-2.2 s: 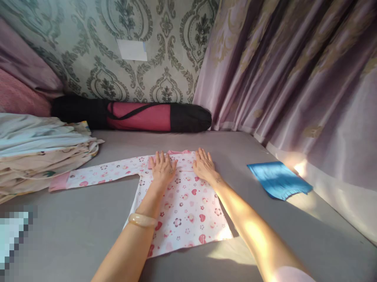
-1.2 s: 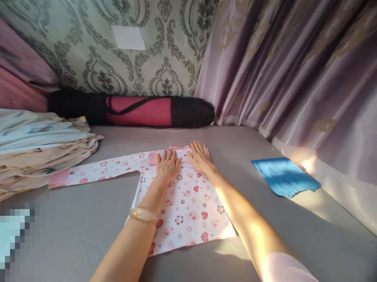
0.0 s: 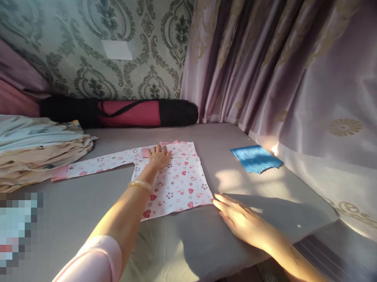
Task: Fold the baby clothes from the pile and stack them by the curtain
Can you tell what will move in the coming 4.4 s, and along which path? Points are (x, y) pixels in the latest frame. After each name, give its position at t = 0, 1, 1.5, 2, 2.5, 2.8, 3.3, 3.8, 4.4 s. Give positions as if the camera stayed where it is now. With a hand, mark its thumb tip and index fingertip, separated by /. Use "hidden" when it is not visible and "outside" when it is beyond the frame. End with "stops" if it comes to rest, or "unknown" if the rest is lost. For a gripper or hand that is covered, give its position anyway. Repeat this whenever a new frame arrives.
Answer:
white and pink patterned baby shirt: (171, 175) (171, 175) (164, 174) (162, 175) (162, 175) (162, 174) (168, 178) (170, 179) (170, 179)
left hand: (170, 151)/(165, 147) (86, 159)/(80, 158) (70, 166)/(46, 168) (68, 162)/(58, 157) unknown
right hand: (224, 213)/(213, 203) (146, 189)/(151, 173) (115, 201)/(110, 193) (142, 154)/(142, 149) (147, 147)/(145, 144) (174, 140)/(168, 142) (179, 142)/(180, 138) (186, 144)/(185, 142) (191, 147)/(189, 144)

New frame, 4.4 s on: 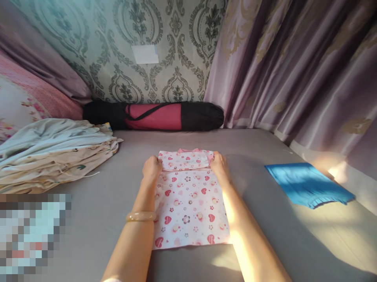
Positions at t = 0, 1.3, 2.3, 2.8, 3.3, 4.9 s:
left hand: (159, 160)/(159, 161) (172, 160)/(167, 154) (165, 156)/(164, 151) (149, 150)/(149, 147) (147, 149)/(148, 146) (161, 228)/(169, 216)
right hand: (214, 159)/(212, 154) (197, 162)/(205, 154) (189, 157)/(196, 149) (178, 156)/(181, 146) (169, 159)/(172, 150) unknown

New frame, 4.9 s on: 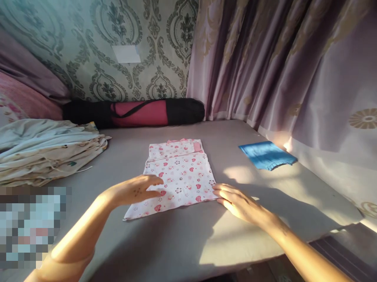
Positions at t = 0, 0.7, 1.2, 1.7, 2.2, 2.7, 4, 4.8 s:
white and pink patterned baby shirt: (176, 175) (177, 175) (177, 173) (175, 156) (176, 153) (176, 151) (173, 149) (173, 149)
left hand: (159, 192)/(165, 185) (137, 214)/(148, 208) (135, 202)/(147, 199) (140, 151)/(142, 153) (151, 143)/(150, 148) (148, 144)/(148, 147) (172, 152)/(170, 145) (170, 151)/(159, 144)

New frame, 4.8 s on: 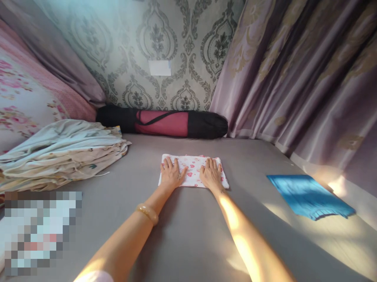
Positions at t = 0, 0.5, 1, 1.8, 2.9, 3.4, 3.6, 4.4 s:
left hand: (186, 169)/(175, 159) (179, 168)/(169, 159) (174, 173)/(169, 163) (168, 168)/(169, 164) (162, 164)/(166, 162) (158, 163)/(162, 160) (157, 162)/(162, 161) (155, 161)/(160, 159)
right hand: (203, 167)/(208, 159) (210, 167)/(213, 160) (209, 166)/(211, 158) (202, 167)/(203, 159) (175, 166)/(178, 159) (167, 166)/(169, 157) (166, 165)/(169, 157) (158, 171)/(161, 161)

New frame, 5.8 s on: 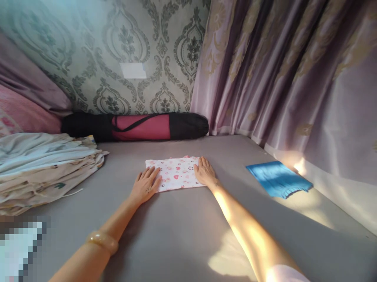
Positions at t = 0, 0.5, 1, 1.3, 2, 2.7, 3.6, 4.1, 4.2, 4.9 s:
white and pink patterned baby shirt: (176, 174) (180, 174) (179, 173) (178, 173) (176, 202) stops
left hand: (159, 178)/(159, 170) (163, 163)/(163, 162) (163, 165)/(161, 164) (152, 163)/(150, 163) (130, 218)/(145, 213) (178, 204)/(179, 189) (167, 197)/(165, 184) (153, 195)/(154, 185) (151, 195)/(153, 186) (125, 187)/(135, 180)
right hand: (196, 166)/(201, 159) (198, 161)/(197, 157) (203, 159)/(199, 157) (209, 160)/(208, 158) unknown

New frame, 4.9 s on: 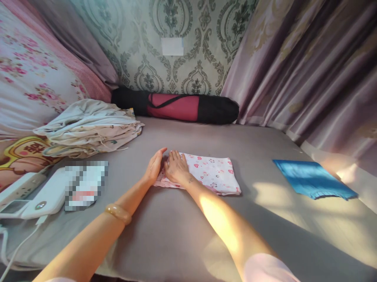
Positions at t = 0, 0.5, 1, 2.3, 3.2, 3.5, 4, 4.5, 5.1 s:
white and pink patterned baby shirt: (200, 172) (200, 172) (200, 172) (197, 174) (248, 174) (302, 176) (318, 177) (296, 178) (304, 178)
left hand: (161, 151)/(167, 149) (170, 154)/(171, 151) (194, 177)/(194, 166) (175, 164)/(168, 156) (232, 153)/(224, 153) (287, 163)/(279, 161) (305, 174)/(292, 170) unknown
right hand: (165, 161)/(170, 152) (189, 160)/(188, 151) (199, 172)/(199, 160) (231, 173)/(229, 167) (287, 183)/(288, 184) (355, 188)/(351, 182) (369, 183)/(361, 172) (329, 176)/(330, 170) (293, 164)/(294, 162)

